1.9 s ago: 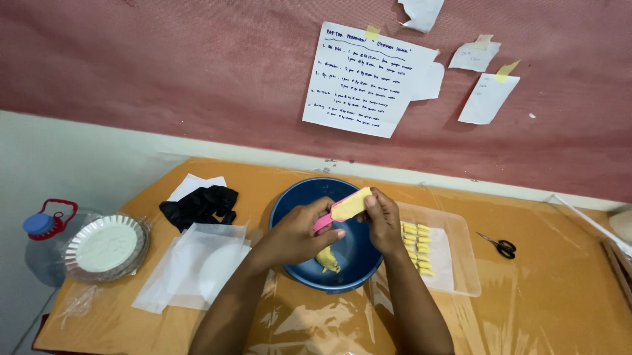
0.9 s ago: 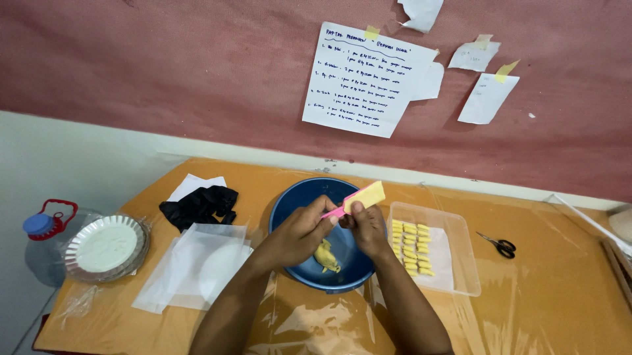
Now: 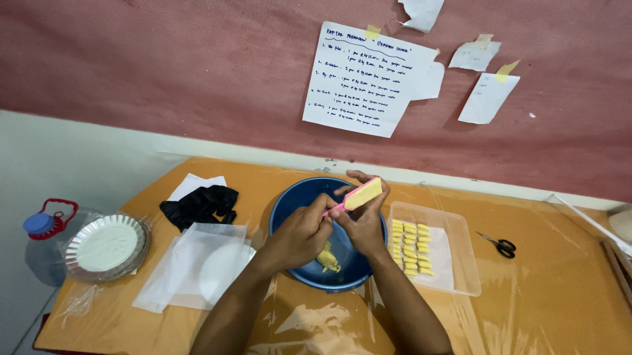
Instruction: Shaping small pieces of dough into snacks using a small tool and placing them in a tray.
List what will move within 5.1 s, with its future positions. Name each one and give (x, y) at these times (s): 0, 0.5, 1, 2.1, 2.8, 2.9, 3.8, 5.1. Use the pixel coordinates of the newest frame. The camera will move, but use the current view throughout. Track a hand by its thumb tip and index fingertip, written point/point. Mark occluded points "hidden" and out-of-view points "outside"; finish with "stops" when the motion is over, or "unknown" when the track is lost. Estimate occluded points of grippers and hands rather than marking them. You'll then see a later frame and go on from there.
pink ridged plastic paddle: (354, 199) (354, 200) (350, 199) (343, 198) (341, 199) (341, 199) (335, 197) (332, 194)
small yellow dough piece: (363, 194) (364, 195) (362, 194) (357, 192) (359, 193) (359, 191) (356, 187) (451, 240)
left hand: (330, 219)/(336, 219) (327, 222)/(334, 216) (322, 220)/(330, 216) (315, 220)/(322, 215) (312, 220)/(319, 217) (311, 219)/(318, 215) (307, 216)/(316, 213) (302, 215)/(313, 210)
right hand: (327, 208)/(364, 178) (329, 207)/(386, 172) (353, 196)/(396, 169) (346, 208)/(394, 165) (348, 200)/(398, 159) (352, 199)/(402, 159) (352, 193)/(363, 194) (450, 242)/(451, 238)

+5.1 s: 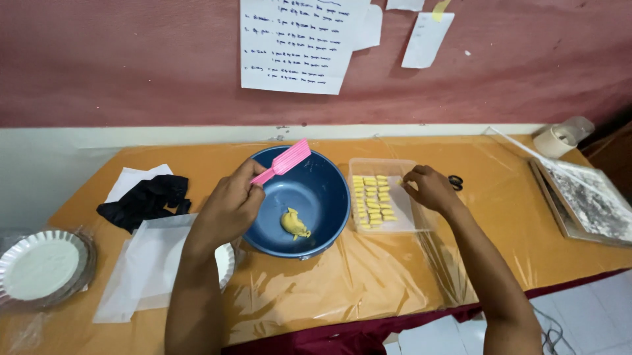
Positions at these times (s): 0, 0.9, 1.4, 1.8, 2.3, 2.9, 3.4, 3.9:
pink ridged plastic paddle: (283, 163) (283, 162) (283, 162) (282, 162) (282, 163) (287, 167) (279, 182) (271, 174)
left hand: (256, 190)/(266, 182) (255, 188)/(267, 183) (254, 186)/(266, 182) (253, 187)/(266, 181) (252, 189)/(263, 184) (258, 192)/(267, 183) (259, 202)/(265, 192) (247, 194)/(250, 182)
right hand: (404, 186)/(405, 183) (394, 222)/(390, 218) (394, 229)/(391, 225) (393, 231)/(390, 228) (391, 227)/(388, 228) (325, 174)/(329, 154) (273, 183)/(271, 178) (289, 158)/(290, 158)

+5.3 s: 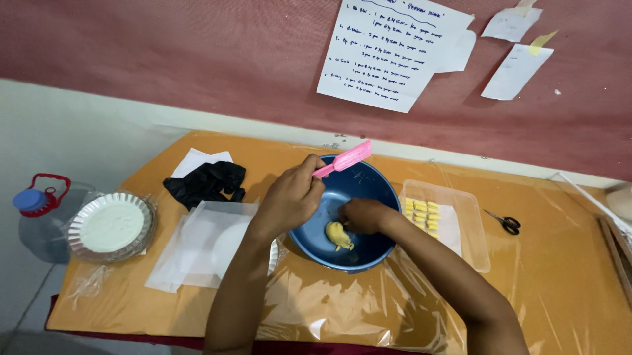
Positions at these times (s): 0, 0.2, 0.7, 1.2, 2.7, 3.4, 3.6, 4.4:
pink ridged plastic paddle: (346, 160) (345, 159) (341, 138) (329, 140) (307, 138) (349, 171) (347, 173) (360, 168)
large yellow dough lump: (338, 235) (336, 234) (336, 225) (338, 181) (354, 170) (351, 204) (352, 233) (352, 233)
small yellow dough piece: hidden hidden hidden hidden hidden (390, 170) (378, 176) (368, 165)
left hand: (317, 182)/(324, 177) (317, 182)/(324, 176) (336, 163)/(336, 176) (354, 190)/(322, 178) (345, 177)/(313, 168) (343, 217)/(327, 197) (343, 213)/(326, 201) (353, 186)/(340, 196)
right hand: (346, 225)/(346, 224) (338, 227)/(335, 223) (339, 233)/(332, 218) (341, 194)/(345, 172) (358, 179)/(365, 172) (387, 175)/(396, 161) (375, 179)/(386, 165) (369, 162)/(377, 160)

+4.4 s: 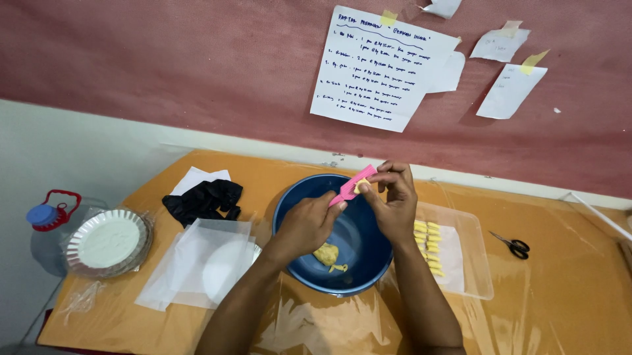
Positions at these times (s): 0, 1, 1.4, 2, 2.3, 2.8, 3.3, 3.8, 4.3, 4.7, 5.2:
pink ridged plastic paddle: (353, 187) (363, 206) (364, 206) (359, 205) (356, 206) (355, 205) (358, 208) (367, 210) (367, 211) (368, 213) (365, 207)
small yellow dough piece: (361, 184) (370, 202) (373, 203) (366, 202) (362, 205) (362, 206) (358, 212) (369, 208) (368, 211) (371, 212) (368, 206)
left hand: (345, 206)/(333, 216) (349, 220)/(335, 240) (349, 217)/(335, 236) (358, 217)/(352, 210) (362, 211)/(352, 205) (359, 212)/(352, 207) (361, 216)/(353, 211) (351, 210)/(347, 230) (346, 221)/(342, 233) stops
right hand: (362, 181)/(370, 180) (370, 198)/(360, 213) (374, 199)/(361, 214) (366, 199)/(358, 219) (359, 201)/(352, 221) (367, 211)/(350, 220) (368, 197)/(353, 218) (385, 195)/(367, 216) (377, 195)/(366, 215) (374, 197)/(368, 218) (369, 196)/(358, 210)

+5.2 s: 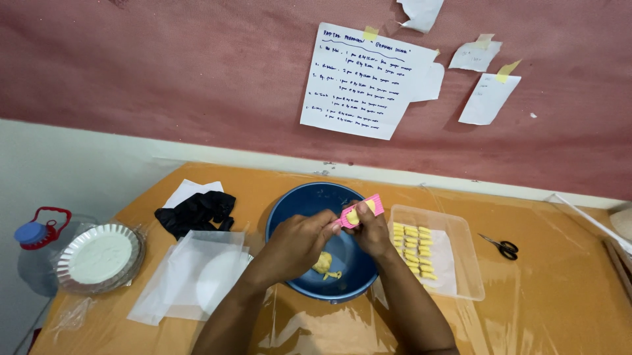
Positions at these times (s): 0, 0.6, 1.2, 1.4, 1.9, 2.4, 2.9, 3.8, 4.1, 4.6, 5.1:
pink ridged plastic paddle: (355, 214) (357, 216) (353, 208) (355, 209) (355, 204) (356, 207) (359, 210) (362, 201) (361, 202) (357, 209) (355, 201)
small yellow dough piece: (358, 213) (360, 214) (356, 206) (358, 208) (357, 202) (359, 203) (364, 207) (364, 199) (362, 200) (361, 208) (357, 200)
left hand: (335, 226)/(334, 235) (336, 225)/(335, 238) (332, 222)/(333, 231) (336, 223)/(339, 226) (332, 216)/(339, 227) (335, 219)/(339, 228) (338, 223)/(339, 229) (342, 215)/(346, 226) (349, 220)/(348, 198) (349, 218)/(346, 205) (348, 211)/(344, 197)
right hand: (359, 203)/(349, 217) (362, 208)/(351, 227) (361, 206)/(350, 228) (354, 202)/(350, 224) (347, 211)/(344, 225) (350, 206)/(343, 225) (356, 206)/(351, 223) (357, 204)/(354, 223) (356, 205)/(356, 227) (354, 213)/(340, 229) (353, 208)/(343, 226)

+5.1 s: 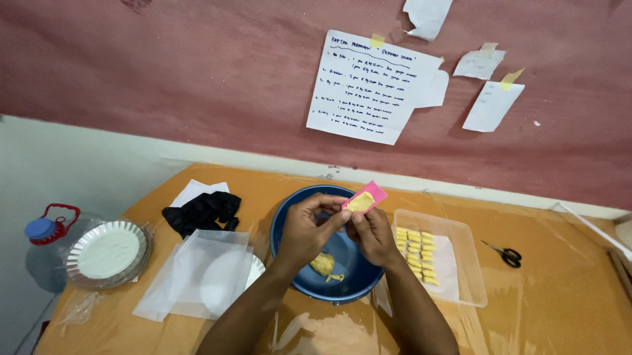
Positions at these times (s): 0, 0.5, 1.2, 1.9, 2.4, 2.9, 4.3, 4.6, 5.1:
pink ridged plastic paddle: (358, 204) (353, 206) (347, 206) (328, 198) (326, 198) (326, 197) (332, 195) (328, 197) (323, 199)
small yellow dough piece: (360, 203) (355, 204) (349, 202) (327, 197) (323, 197) (323, 197) (331, 195) (328, 198) (320, 199)
left hand: (351, 214)/(348, 200) (345, 209)/(343, 202) (344, 206)/(342, 199) (334, 203)/(334, 193) (337, 204)/(337, 193) (340, 204)/(336, 193) (343, 210)/(332, 188) (345, 211)/(334, 197) (342, 210)/(338, 195)
right hand: (356, 212)/(346, 229) (356, 213)/(342, 227) (353, 212)/(340, 225) (342, 215)/(339, 217) (346, 215)/(339, 216) (346, 215)/(340, 215) (352, 212)/(346, 213) (350, 216)/(343, 216) (345, 216)/(339, 217)

